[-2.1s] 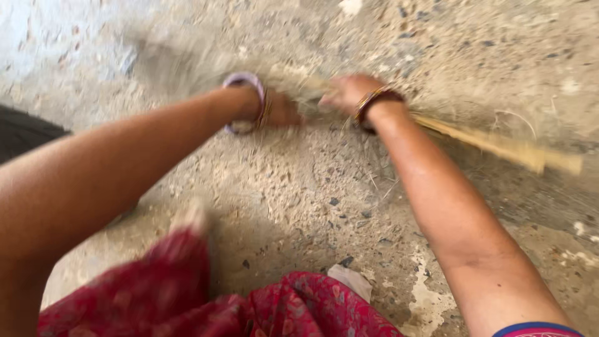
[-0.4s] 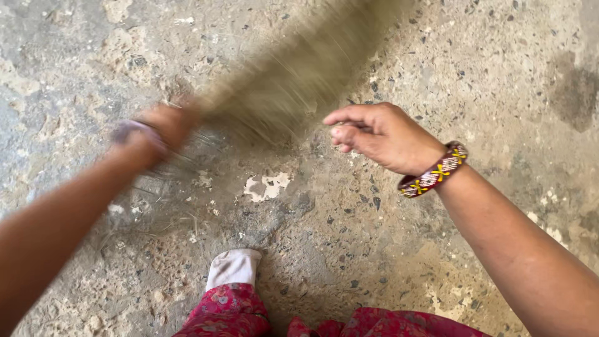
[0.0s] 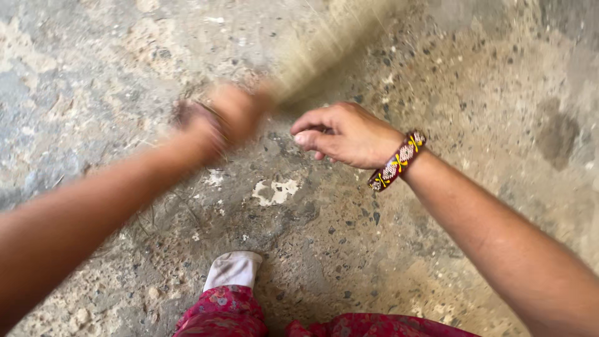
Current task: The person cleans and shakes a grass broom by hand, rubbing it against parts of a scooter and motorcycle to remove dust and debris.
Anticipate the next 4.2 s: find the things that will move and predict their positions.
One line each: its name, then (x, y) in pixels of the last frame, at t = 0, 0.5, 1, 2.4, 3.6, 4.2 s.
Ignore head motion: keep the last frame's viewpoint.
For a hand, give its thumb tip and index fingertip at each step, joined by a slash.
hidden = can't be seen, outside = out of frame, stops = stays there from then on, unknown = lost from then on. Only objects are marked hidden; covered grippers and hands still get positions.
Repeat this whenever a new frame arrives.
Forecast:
grass broom: (285, 82) (58, 47) (296, 1) outside outside outside
left hand: (243, 122)/(237, 113) (41, 109)/(35, 110) (272, 41)/(271, 30) (414, 19)/outside outside outside
right hand: (304, 136)/(298, 132) (235, 42)/(249, 55) (284, 6)/(281, 16) outside outside outside

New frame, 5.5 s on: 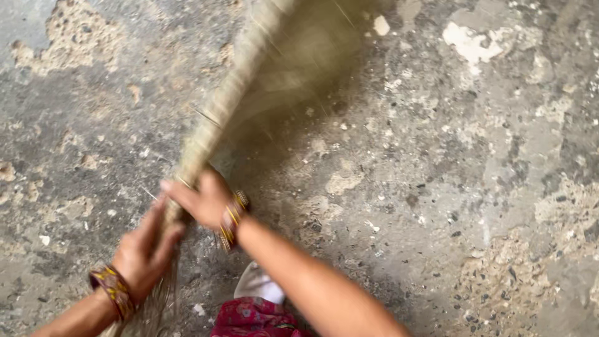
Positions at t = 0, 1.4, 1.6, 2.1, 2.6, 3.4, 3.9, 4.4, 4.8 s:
grass broom: (198, 152) (256, 46) outside outside outside outside outside outside outside
left hand: (178, 228)/(162, 192) (229, 114)/(226, 79) outside (349, 28)/outside outside outside outside outside outside
right hand: (165, 183)/(171, 189) (229, 61)/(233, 65) outside outside/(343, 2) outside outside outside outside outside

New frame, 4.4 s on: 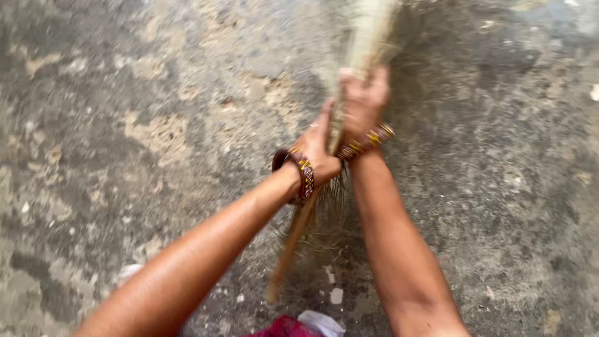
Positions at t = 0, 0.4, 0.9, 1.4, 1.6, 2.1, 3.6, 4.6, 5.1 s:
grass broom: (356, 70) (337, 159) (268, 144) (127, 109) (149, 119) (124, 97) (174, 162) (78, 134) (33, 133)
left hand: (330, 160)/(325, 102) (287, 197)/(296, 164) (225, 190)/(234, 156) (110, 167)/(113, 147) (117, 175)/(124, 147) (115, 152)/(114, 132) (225, 197)/(232, 165) (85, 143)/(115, 134) (8, 151)/(32, 135)
right hand: (347, 64)/(358, 57) (314, 160)/(306, 156) (241, 146)/(242, 156) (109, 124)/(118, 133) (124, 135)/(133, 137) (113, 109)/(118, 119) (191, 165)/(207, 149) (77, 133)/(103, 134) (29, 136)/(56, 146)

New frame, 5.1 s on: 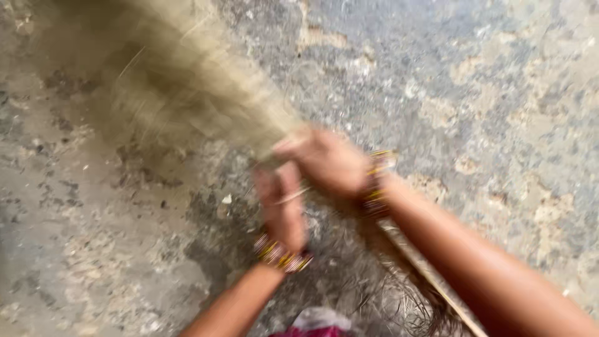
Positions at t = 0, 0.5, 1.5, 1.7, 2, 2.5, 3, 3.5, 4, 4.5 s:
grass broom: (276, 131) (281, 14) outside (536, 17) (531, 61) (543, 78) outside outside (438, 123) (517, 83)
left hand: (278, 165)/(279, 136) (289, 76)/(265, 53) (425, 102)/(403, 84) (553, 82)/(515, 68) (541, 117)/(510, 91) (588, 98)/(505, 96) outside outside (432, 110)/(413, 123) (474, 83)/(486, 74)
right hand: (284, 141)/(282, 148) (288, 15)/(289, 34) outside (554, 35)/(546, 30) (560, 77)/(557, 74) (585, 98)/(575, 92) outside (577, 94)/outside (416, 146)/(394, 132) (558, 51)/(463, 71)

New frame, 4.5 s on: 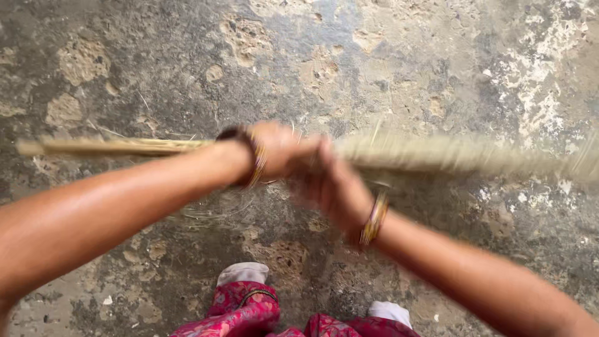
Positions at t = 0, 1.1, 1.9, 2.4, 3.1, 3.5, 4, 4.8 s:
grass broom: (337, 153) (376, 96) (445, 110) (361, 151) outside (401, 124) (393, 112) outside
left hand: (302, 159)/(316, 147) (355, 109)/(349, 100) (422, 129)/(425, 114) (330, 157)/(341, 139) (414, 58)/(412, 54) (363, 181)/(361, 169) (344, 174)/(350, 151) (363, 90)/(353, 66)
right hand: (326, 142)/(290, 152) (364, 84)/(337, 98) (438, 107)/(413, 110) (344, 140)/(325, 145) (463, 29)/(466, 43) (421, 131)/(433, 137) (374, 120)/(386, 128) outside

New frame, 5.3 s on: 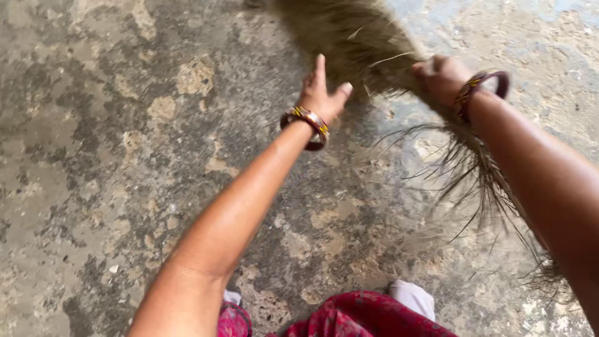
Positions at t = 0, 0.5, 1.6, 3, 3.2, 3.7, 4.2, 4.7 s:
grass broom: (416, 73) (426, 46) (412, 199) (386, 107) (370, 155) (462, 119) (496, 109) (407, 36)
left hand: (351, 89)/(320, 55) (347, 97)/(316, 67) (335, 201)/(328, 164) (309, 132)/(289, 102) (314, 148)/(299, 128) (344, 160)/(336, 141) (373, 167)/(368, 145) (369, 112)/(352, 92)
right hand: (414, 67)/(423, 77) (428, 43)/(437, 59) (434, 205)/(435, 202) (385, 122)/(404, 120) (378, 164)/(393, 143) (469, 134)/(488, 127) (490, 104)/(498, 110) (405, 32)/(409, 43)

